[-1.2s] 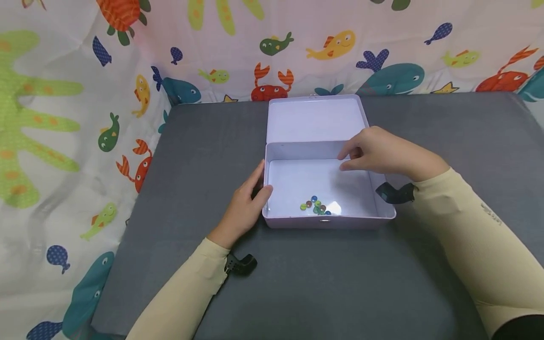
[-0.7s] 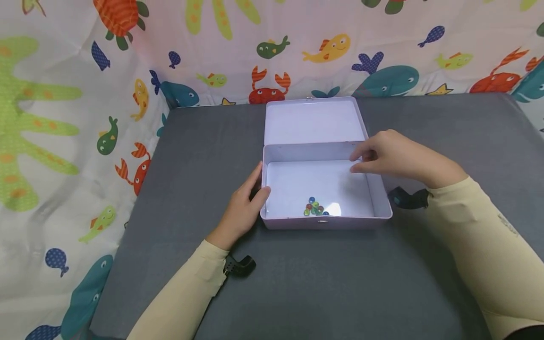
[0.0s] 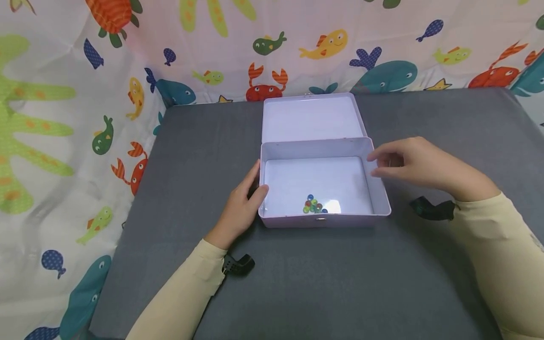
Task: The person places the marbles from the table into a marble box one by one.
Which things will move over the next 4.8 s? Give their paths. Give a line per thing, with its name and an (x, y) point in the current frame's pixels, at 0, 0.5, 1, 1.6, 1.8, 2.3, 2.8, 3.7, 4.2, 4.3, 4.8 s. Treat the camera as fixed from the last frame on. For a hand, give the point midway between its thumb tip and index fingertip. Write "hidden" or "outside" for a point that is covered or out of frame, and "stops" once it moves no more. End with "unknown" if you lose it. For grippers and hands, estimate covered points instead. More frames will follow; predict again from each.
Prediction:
green glass marble: hidden hidden (481, 222) (481, 222) (481, 222) (481, 222) (475, 217) (465, 201) (445, 185) (440, 183) (421, 175)
right hand: (371, 170) (393, 179) (428, 187) (460, 199) (467, 204) (468, 216) (470, 216) (464, 202) (442, 191) (437, 188) (418, 180)

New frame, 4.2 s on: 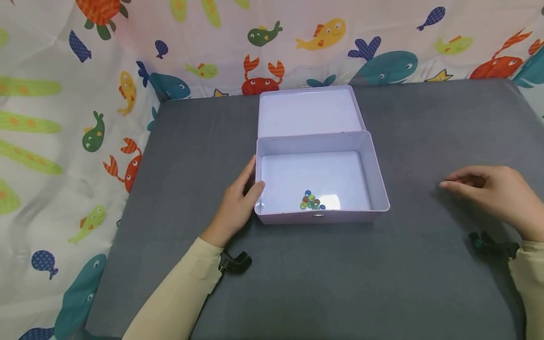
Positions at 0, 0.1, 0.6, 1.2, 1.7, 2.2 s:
green glass marble: (445, 180) (440, 178) (420, 170) (405, 153) (388, 144) (364, 134)
right hand: (442, 186) (437, 183) (418, 175) (404, 159) (387, 150) (364, 140)

